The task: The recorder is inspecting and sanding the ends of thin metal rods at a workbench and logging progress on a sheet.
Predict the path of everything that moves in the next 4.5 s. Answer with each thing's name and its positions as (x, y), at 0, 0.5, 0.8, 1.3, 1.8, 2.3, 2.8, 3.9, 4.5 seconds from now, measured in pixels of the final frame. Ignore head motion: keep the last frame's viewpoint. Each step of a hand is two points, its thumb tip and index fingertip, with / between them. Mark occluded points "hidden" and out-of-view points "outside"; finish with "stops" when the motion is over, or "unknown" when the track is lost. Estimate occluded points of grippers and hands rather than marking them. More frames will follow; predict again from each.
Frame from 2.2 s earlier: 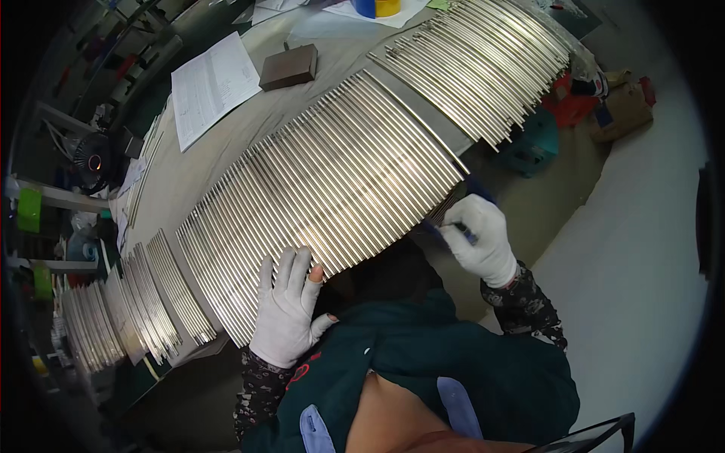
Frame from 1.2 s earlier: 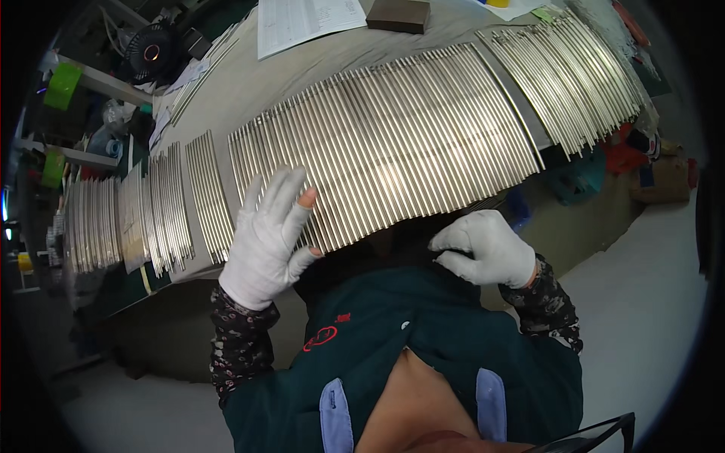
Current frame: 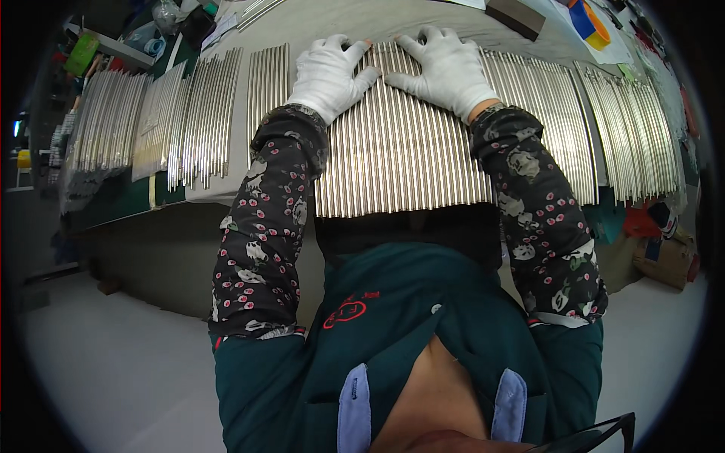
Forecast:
large batch of metal rods: (402, 136) (390, 134) (389, 134) (399, 136) (401, 134) (419, 131) (418, 133) (447, 135) (453, 130)
left hand: (374, 71)/(359, 41) (370, 76)/(361, 40) (362, 78)/(354, 41) (402, 113)/(405, 62) (393, 112)/(385, 65) (393, 118)/(384, 65) (388, 119)/(386, 66) (380, 119)/(377, 65) (374, 118)/(376, 64)
right hand: (385, 80)/(402, 36) (391, 77)/(405, 36) (392, 77)/(406, 37) (415, 58)/(413, 37) (415, 59)/(414, 37) (438, 153)/(435, 95) (454, 148)/(456, 87) (545, 150)/(561, 112) (592, 160)/(591, 137)

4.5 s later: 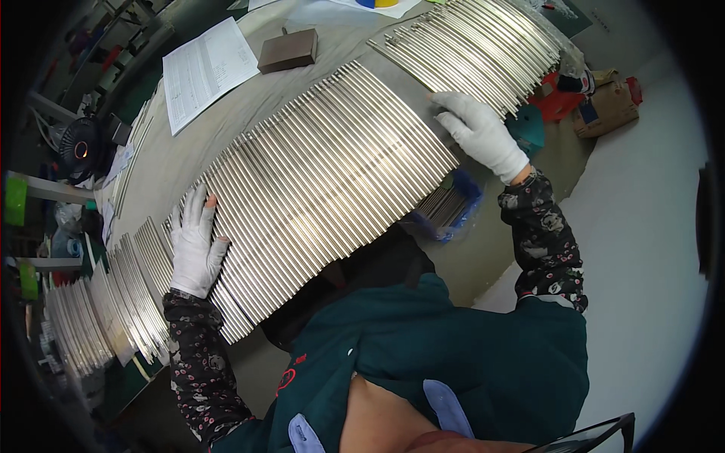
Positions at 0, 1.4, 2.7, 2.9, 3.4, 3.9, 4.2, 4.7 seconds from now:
large batch of metal rods: (306, 193) (271, 222) (262, 249) (258, 252) (255, 248) (263, 226) (221, 188) (172, 134)
left hand: (231, 239)/(211, 190) (225, 213)/(197, 187) (215, 271)/(181, 231) (233, 344)/(214, 294) (249, 315)/(257, 287) (318, 260)/(328, 251) (239, 196)/(209, 145) (167, 133)/(151, 103)
right hand: (442, 117)/(429, 95) (239, 209)/(220, 154) (271, 225)/(251, 175) (382, 226)/(391, 248) (339, 268)/(334, 279) (314, 301)/(319, 311) (192, 124)/(231, 232) (205, 194)/(200, 155)

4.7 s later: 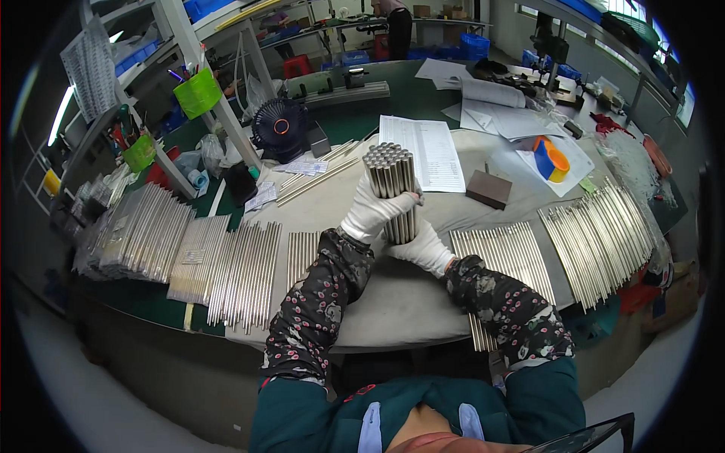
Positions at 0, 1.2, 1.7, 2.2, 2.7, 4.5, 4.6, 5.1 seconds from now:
large batch of metal rods: (394, 193) (410, 295) (399, 299) (398, 289) stops
smaller batch of metal rods: (504, 266) (504, 266) (504, 266) (503, 284) (503, 283) (497, 278) (478, 276) (505, 272)
left hand: (417, 198)/(412, 166) (402, 261)/(373, 231) (405, 299)/(391, 263) (457, 301)/(455, 295) (477, 307)/(507, 302) (501, 267)/(487, 231) (497, 300)/(503, 264) (501, 315)/(516, 268)
right hand: (384, 249)/(392, 219) (416, 312)/(452, 313) (447, 311)/(459, 316) (555, 308)/(558, 315) (509, 334)/(492, 329) (494, 317)/(499, 300) (496, 320)/(511, 303) (528, 280)/(537, 280)

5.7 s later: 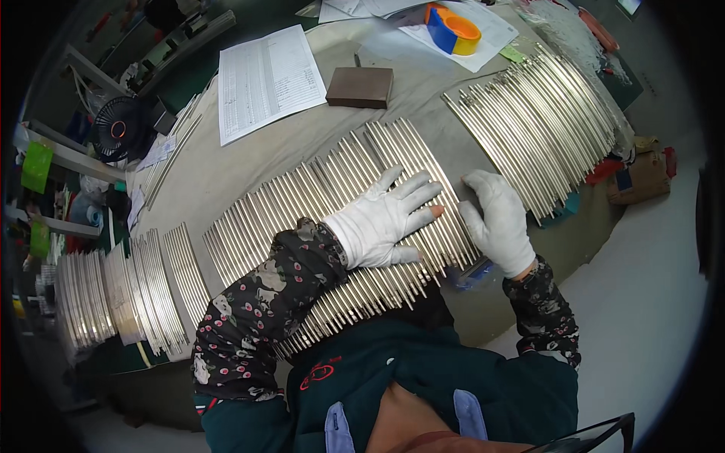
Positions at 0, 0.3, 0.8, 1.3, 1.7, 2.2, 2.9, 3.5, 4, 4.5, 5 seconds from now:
smaller batch of metal rods: (408, 198) (404, 199) (402, 197) (419, 201) (435, 201) (428, 209) stops
fanned bunch of metal rods: hidden hidden hidden hidden hidden (427, 207) (417, 203) (443, 212) (413, 216) (408, 215) (430, 215)
left hand: (419, 261)/(445, 206) (432, 255)/(456, 196) (399, 271)/(413, 212) (402, 263)/(418, 207) (406, 259)/(419, 205) (439, 228)/(432, 191) (427, 212)/(429, 216) (463, 233)/(460, 233) (431, 237)/(431, 233) (428, 240)/(426, 233) (446, 244)/(448, 244)
right hand: (463, 206)/(468, 180) (450, 226)/(458, 177) (449, 245)/(446, 193) (474, 248)/(477, 204) (491, 234)/(490, 218) (483, 237)/(483, 226) (480, 234)/(478, 245) (471, 271)/(477, 276) (474, 247)/(471, 255) (481, 246)/(478, 251) (452, 289)/(456, 302)

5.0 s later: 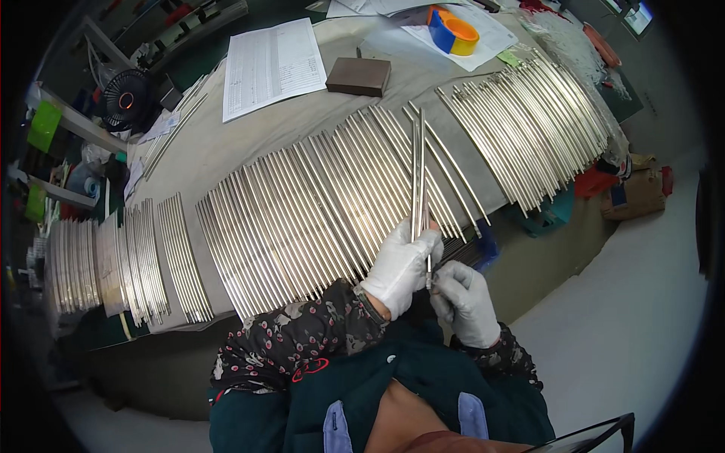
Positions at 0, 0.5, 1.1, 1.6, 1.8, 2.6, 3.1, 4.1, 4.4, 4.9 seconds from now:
fanned bunch of metal rods: (419, 198) (366, 207) (354, 212) (367, 219) (347, 212) (336, 223) (337, 226) (307, 228) (313, 227) (330, 218)
left hand: (433, 228)/(436, 229) (387, 236)/(384, 232) (381, 232)/(383, 237) (391, 241)/(394, 235) (374, 237)/(379, 227) (363, 235)/(375, 242) (358, 244)/(366, 230) (325, 244)/(337, 257) (334, 243)/(345, 249) (349, 225)/(365, 229)
right hand: (438, 274)/(441, 287) (443, 246)/(441, 252) (436, 254)/(433, 263) (399, 297)/(410, 298) (428, 270)/(430, 277) (422, 279)/(432, 291) (390, 310)/(398, 319) (386, 267)/(386, 283) (390, 267)/(394, 286) (365, 286)/(370, 303)

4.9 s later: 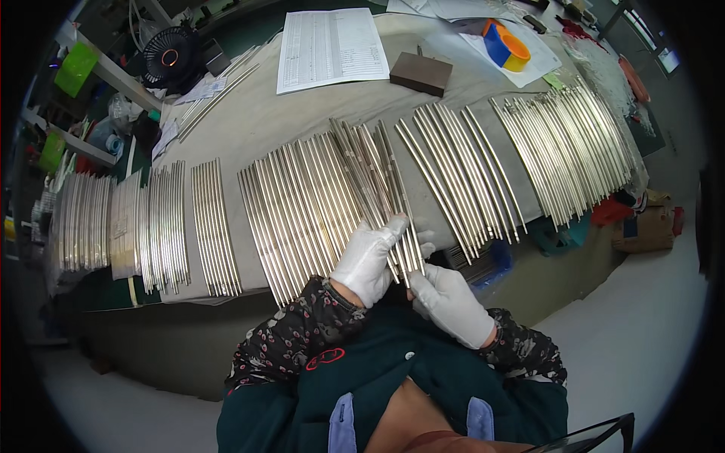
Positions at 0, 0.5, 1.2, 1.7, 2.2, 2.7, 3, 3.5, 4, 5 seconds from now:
fanned bunch of metal rods: (382, 204) (325, 213) (339, 222) (354, 222) (270, 228) (301, 224) (320, 223) (341, 222) (315, 221) (314, 224)
small group of metal rods: hidden hidden (406, 185) (408, 187) (378, 191) (387, 188) stops
left hand: (400, 213)/(412, 220) (345, 241)/(354, 219) (354, 238)/(366, 245) (371, 254)/(376, 246) (294, 247)/(303, 233) (321, 253)/(326, 234) (346, 248)/(351, 240) (359, 240)/(367, 241) (341, 244)/(347, 242) (325, 237)/(340, 238)
right hand: (408, 275)/(409, 293) (412, 283)/(416, 251) (422, 270)/(418, 258) (386, 314)/(378, 295) (388, 292)/(387, 236) (401, 273)/(396, 242) (405, 267)/(400, 256) (388, 278)/(388, 270) (381, 297)/(379, 256) (342, 307)/(335, 293)

